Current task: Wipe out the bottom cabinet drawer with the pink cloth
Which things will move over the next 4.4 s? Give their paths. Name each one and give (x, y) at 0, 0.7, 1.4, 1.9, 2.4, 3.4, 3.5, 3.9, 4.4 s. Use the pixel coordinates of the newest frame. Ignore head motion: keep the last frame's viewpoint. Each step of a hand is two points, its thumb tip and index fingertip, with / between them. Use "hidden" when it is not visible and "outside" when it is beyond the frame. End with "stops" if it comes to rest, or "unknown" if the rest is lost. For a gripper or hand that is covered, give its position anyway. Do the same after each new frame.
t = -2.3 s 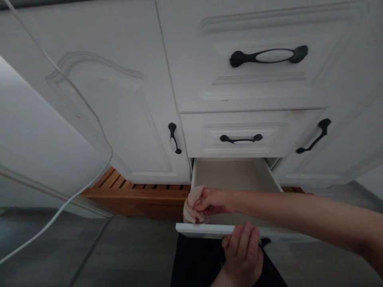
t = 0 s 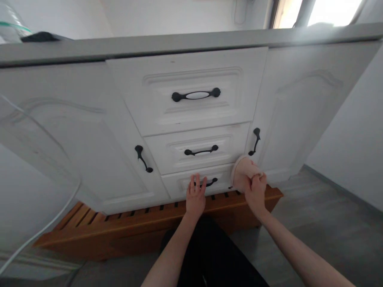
pink cloth: (244, 172) (198, 176) (222, 175) (229, 199) (206, 176) (178, 203) (180, 203) (225, 191) (250, 186)
left hand: (200, 195)/(206, 180) (202, 267)/(210, 235) (197, 261)/(205, 233) (198, 262)/(206, 233) (200, 263)/(207, 233) (197, 260)/(204, 233) (197, 260)/(204, 233) (197, 259)/(205, 233) (197, 263)/(204, 235)
right hand: (248, 179)/(248, 174) (200, 183)/(199, 184) (227, 176)/(220, 174) (237, 199)/(234, 201) (200, 183)/(197, 179) (181, 202)/(172, 203) (185, 202)/(176, 204) (231, 192)/(220, 191) (255, 182)/(252, 177)

